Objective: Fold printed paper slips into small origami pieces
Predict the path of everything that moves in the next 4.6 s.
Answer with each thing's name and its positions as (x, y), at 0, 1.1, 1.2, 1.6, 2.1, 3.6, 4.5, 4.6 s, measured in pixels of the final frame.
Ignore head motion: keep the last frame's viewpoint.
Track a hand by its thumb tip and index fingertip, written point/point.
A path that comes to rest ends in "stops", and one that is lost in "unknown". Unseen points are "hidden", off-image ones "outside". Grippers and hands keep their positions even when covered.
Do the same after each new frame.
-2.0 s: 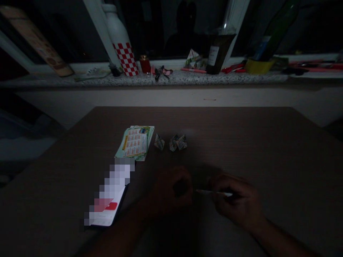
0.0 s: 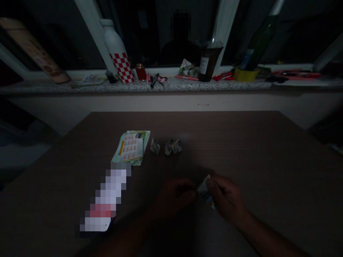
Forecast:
folded printed paper slip: (205, 191) (201, 197) (202, 196) (198, 197) (200, 195) (194, 183) (191, 180) (191, 180)
left hand: (197, 194)/(197, 198) (194, 196)/(194, 200) (193, 194)/(194, 200) (194, 199)/(194, 203) (192, 200)/(190, 202) (192, 184)/(186, 199) (193, 188)/(190, 191) (193, 189)/(190, 192)
right hand: (208, 180)/(213, 197) (200, 199)/(207, 211) (200, 199)/(209, 210) (197, 203)/(211, 212) (202, 191)/(210, 208) (199, 183)/(201, 193) (200, 184)/(196, 182) (200, 183)/(196, 182)

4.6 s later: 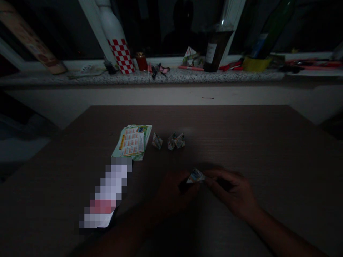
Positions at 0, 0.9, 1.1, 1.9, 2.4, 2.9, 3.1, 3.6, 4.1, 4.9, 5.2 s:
folded printed paper slip: (196, 176) (199, 183) (200, 184) (206, 193) (207, 197) (212, 193) (214, 197) (216, 212) (201, 178) (203, 182) (204, 183)
left hand: (198, 185)/(194, 188) (201, 191)/(194, 194) (201, 192)/(194, 195) (206, 207)/(197, 207) (208, 210)/(201, 212) (202, 197)/(197, 203) (205, 198)/(199, 201) (215, 224)/(197, 223) (202, 185)/(204, 189) (201, 193)/(204, 193) (203, 194)/(202, 193)
right hand: (206, 180)/(201, 178) (208, 183)/(201, 176) (208, 183)/(201, 176) (210, 190)/(199, 185) (210, 193)/(197, 188) (211, 191)/(203, 186) (207, 194)/(203, 190) (204, 219)/(205, 200) (211, 188)/(212, 186) (207, 190)/(205, 192) (206, 193)/(205, 194)

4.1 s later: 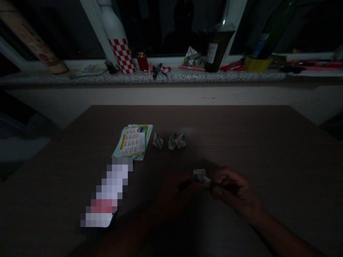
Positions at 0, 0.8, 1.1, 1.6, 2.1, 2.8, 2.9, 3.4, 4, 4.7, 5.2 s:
folded printed paper slip: (202, 178) (204, 182) (205, 183) (208, 188) (202, 184) (206, 187) (205, 186) (209, 185) (207, 188) (204, 190) (204, 201)
left hand: (204, 185)/(205, 189) (202, 193)/(205, 193) (204, 194)/(203, 193) (202, 187)/(205, 184) (199, 181)/(198, 179) (204, 182)/(205, 197) (203, 183)/(202, 196) (203, 187)/(200, 201) (204, 188)/(200, 205) (204, 187)/(196, 202) (204, 187)/(194, 205)
right hand: (212, 188)/(213, 186) (208, 190)/(206, 192) (207, 193)/(206, 194) (206, 191)/(208, 187) (204, 188)/(201, 188) (208, 187)/(207, 195) (207, 186)/(205, 190) (204, 192)/(212, 213) (211, 186)/(216, 214) (208, 190)/(218, 210) (204, 194)/(216, 213)

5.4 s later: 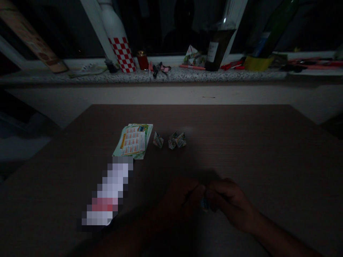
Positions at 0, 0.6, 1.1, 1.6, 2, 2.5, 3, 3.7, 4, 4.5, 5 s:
folded printed paper slip: (204, 201) (204, 193) (203, 190) (207, 188) (202, 187) (201, 184) (202, 183) (198, 180) (200, 179) (203, 191) (204, 193)
left hand: (205, 189)/(195, 206) (204, 185)/(197, 201) (198, 180)/(197, 196) (200, 187)/(205, 184) (201, 187)/(199, 194) (200, 185)/(197, 195) (201, 183)/(200, 190) (195, 172)/(191, 187) (196, 177)/(191, 184) (201, 186)/(203, 189) (201, 185)/(200, 190)
right hand: (205, 191)/(214, 211) (207, 187)/(213, 205) (209, 183)/(212, 201) (209, 180)/(206, 188) (205, 187)/(205, 193) (206, 191)/(205, 200) (205, 184)/(205, 191) (204, 189)/(199, 183) (207, 185)/(203, 184) (205, 185)/(205, 191) (205, 184)/(207, 192)

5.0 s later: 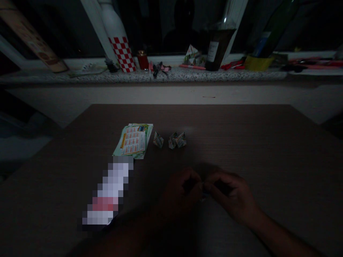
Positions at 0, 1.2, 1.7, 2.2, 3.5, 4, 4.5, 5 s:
folded printed paper slip: (204, 193) (215, 193) (220, 195) (218, 198) (207, 193) (198, 193) (204, 186) (204, 189)
left hand: (201, 185)/(200, 189) (200, 189)/(199, 192) (212, 212)/(212, 212) (210, 195)/(210, 198) (206, 186)/(202, 191) (200, 185)/(199, 188) (200, 191)/(203, 188) (200, 191)/(201, 193)
right hand: (205, 183)/(207, 191) (215, 171)/(217, 180) (217, 166)/(218, 174) (215, 169)/(215, 176) (209, 186)/(211, 204) (208, 187)/(204, 180) (209, 189)/(206, 189) (208, 193)/(204, 193)

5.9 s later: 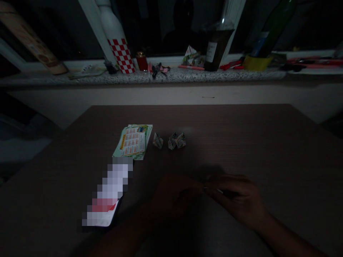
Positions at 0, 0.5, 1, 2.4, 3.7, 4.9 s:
folded printed paper slip: (208, 190) (203, 185) (200, 183) (210, 189) (205, 180) (205, 178)
left hand: (199, 190)/(203, 194) (198, 185)/(198, 191) (197, 183)/(196, 184) (200, 190)/(205, 192) (193, 176)/(195, 175) (200, 185)/(200, 185)
right hand: (209, 193)/(204, 192) (208, 188)/(203, 188) (211, 185)/(202, 182) (206, 191)/(203, 191) (208, 186)/(205, 173) (204, 182)/(200, 164)

